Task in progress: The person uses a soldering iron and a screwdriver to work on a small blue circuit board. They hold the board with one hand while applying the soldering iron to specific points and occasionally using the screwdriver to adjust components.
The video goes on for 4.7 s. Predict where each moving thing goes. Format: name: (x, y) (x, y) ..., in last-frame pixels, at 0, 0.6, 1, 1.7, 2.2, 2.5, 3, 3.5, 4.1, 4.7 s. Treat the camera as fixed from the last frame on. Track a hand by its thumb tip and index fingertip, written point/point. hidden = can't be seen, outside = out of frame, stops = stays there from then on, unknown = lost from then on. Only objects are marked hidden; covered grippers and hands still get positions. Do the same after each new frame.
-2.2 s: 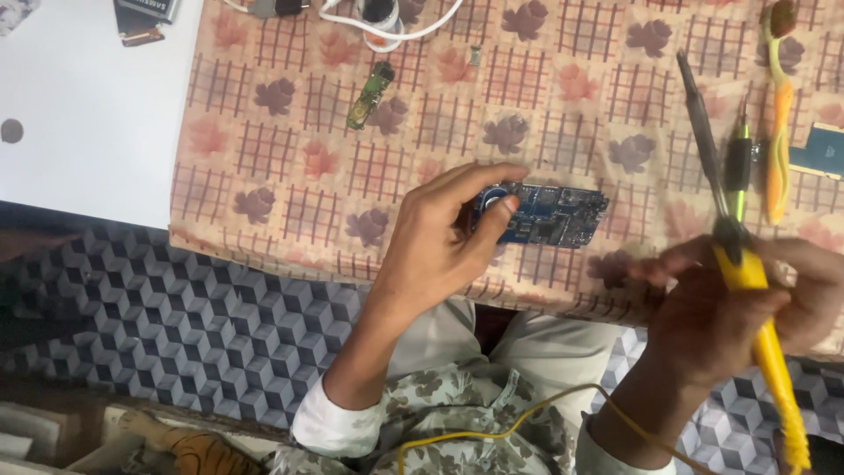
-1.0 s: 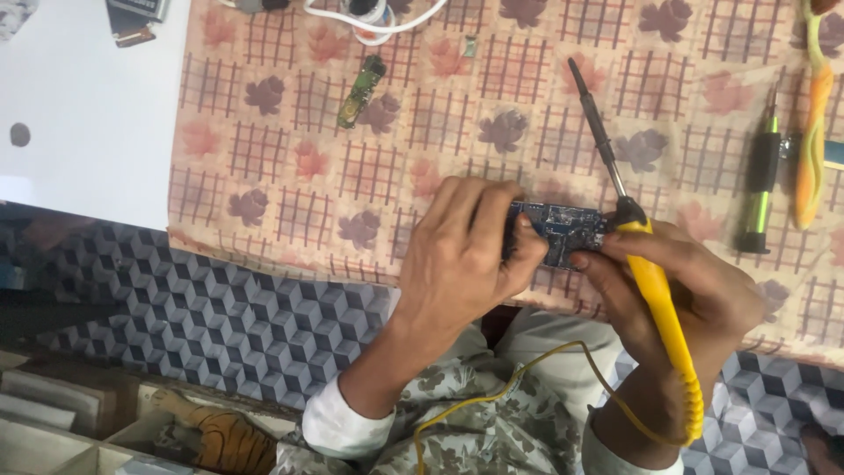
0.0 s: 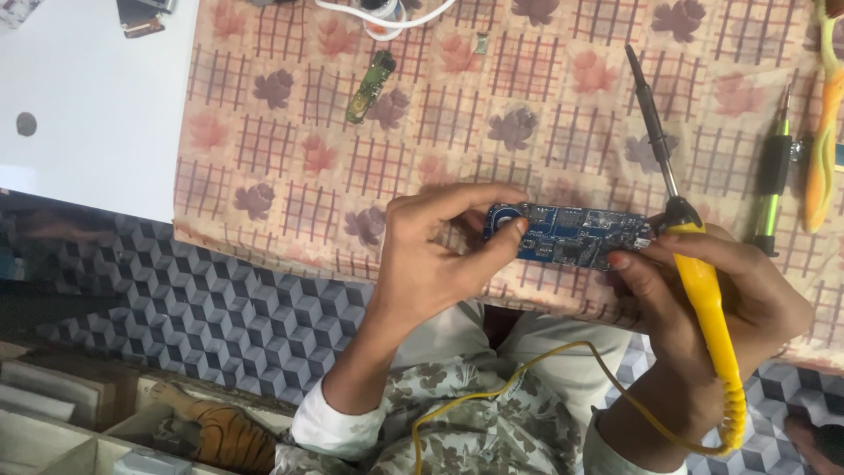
small blue circuit board: (567, 235) (569, 232) (562, 229) (570, 237) (573, 238) (568, 240) (562, 241) (558, 221) (559, 227) (559, 202)
yellow soldering iron: (688, 243) (687, 243) (672, 243) (687, 241) (689, 244) (682, 245) (674, 251) (723, 235) (730, 171) (730, 171)
green and black screwdriver: (774, 168) (774, 168) (774, 168) (774, 168) (774, 168) (774, 168) (774, 168) (774, 168) (779, 172) (559, 279)
left hand: (515, 226)/(519, 193) (528, 218)/(521, 178) (509, 213)/(511, 181) (525, 224)/(523, 191) (510, 213)/(524, 189) (526, 217)/(524, 196) (522, 218)/(516, 201) (531, 228)/(528, 181) (533, 248)/(525, 175) (514, 214)/(512, 165)
right hand: (625, 253)/(664, 237) (625, 253)/(663, 235) (612, 253)/(652, 234) (630, 247)/(665, 234) (630, 250)/(667, 244) (626, 252)/(660, 242) (617, 252)/(651, 247) (676, 221)/(702, 198) (765, 187)/(783, 162) (567, 293)/(589, 250)

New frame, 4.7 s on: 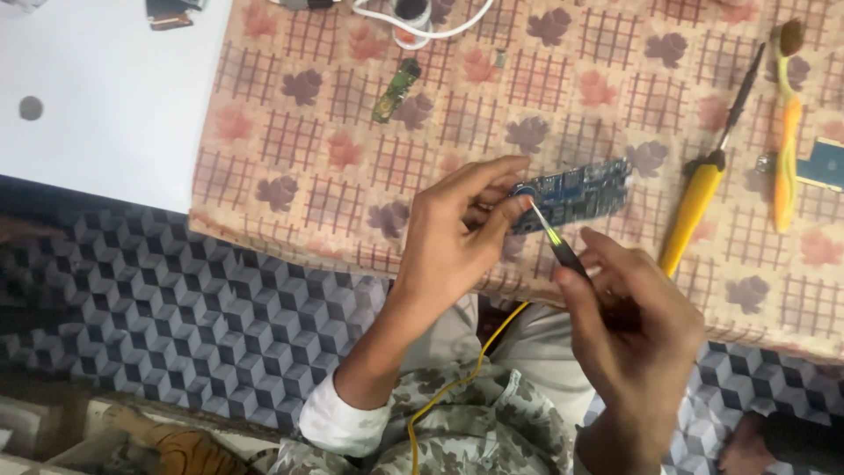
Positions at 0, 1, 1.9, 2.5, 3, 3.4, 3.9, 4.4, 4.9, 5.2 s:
small blue circuit board: (568, 195) (537, 129) (538, 136) (559, 148) (564, 195) (546, 199) (541, 212) (512, 205) (509, 193) (505, 191)
green and black screwdriver: (570, 261) (553, 228) (571, 234) (569, 234) (630, 211) (633, 208) (627, 204) (578, 209) (594, 217) (568, 236)
left hand: (526, 206)/(527, 162) (503, 187)/(516, 161) (507, 196)/(519, 155) (509, 192)/(519, 155) (517, 202)/(529, 203) (513, 201)/(499, 208) (500, 182)/(501, 172) (510, 199)/(502, 138) (514, 171)/(509, 129) (503, 172)/(499, 119)
right hand: (575, 276)/(595, 237) (546, 226)/(554, 205) (562, 223)/(564, 208) (561, 222)/(562, 213) (643, 214)/(651, 201) (623, 211)/(654, 195) (576, 211)/(630, 184) (579, 216)/(581, 197) (595, 219)/(597, 200) (569, 243)/(571, 212)

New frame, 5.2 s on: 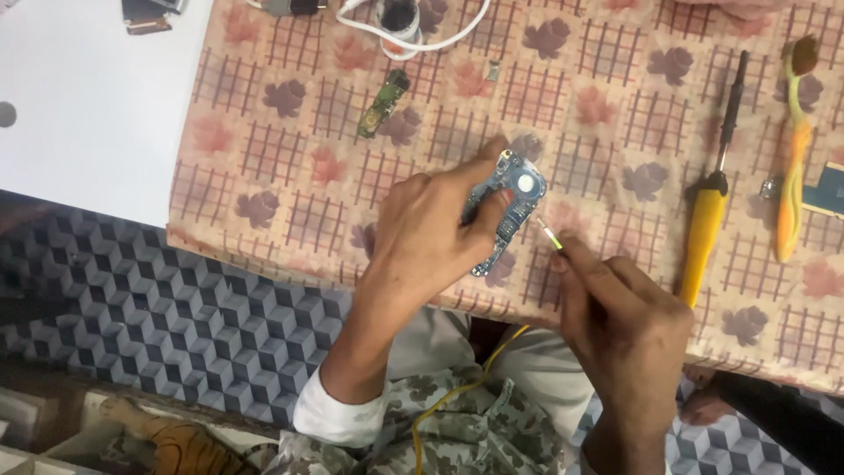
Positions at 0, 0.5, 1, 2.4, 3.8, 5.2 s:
small blue circuit board: (502, 211) (502, 214) (498, 226) (511, 216) (500, 192) (557, 176)
yellow soldering iron: (709, 206) (709, 206) (709, 206) (709, 206) (709, 206) (779, 206)
green and black screwdriver: (567, 261) (561, 253) hidden (563, 250) outside hidden
left hand: (501, 192)/(498, 135) (497, 196)/(496, 175) (501, 206)/(507, 166) (502, 204)/(508, 160) (481, 201)/(457, 196) (491, 165)/(500, 140)
right hand: (567, 267)/(571, 236) (567, 274)/(558, 230) (595, 244)/(587, 195) (578, 258)/(567, 223) outside (800, 250)/(838, 201)

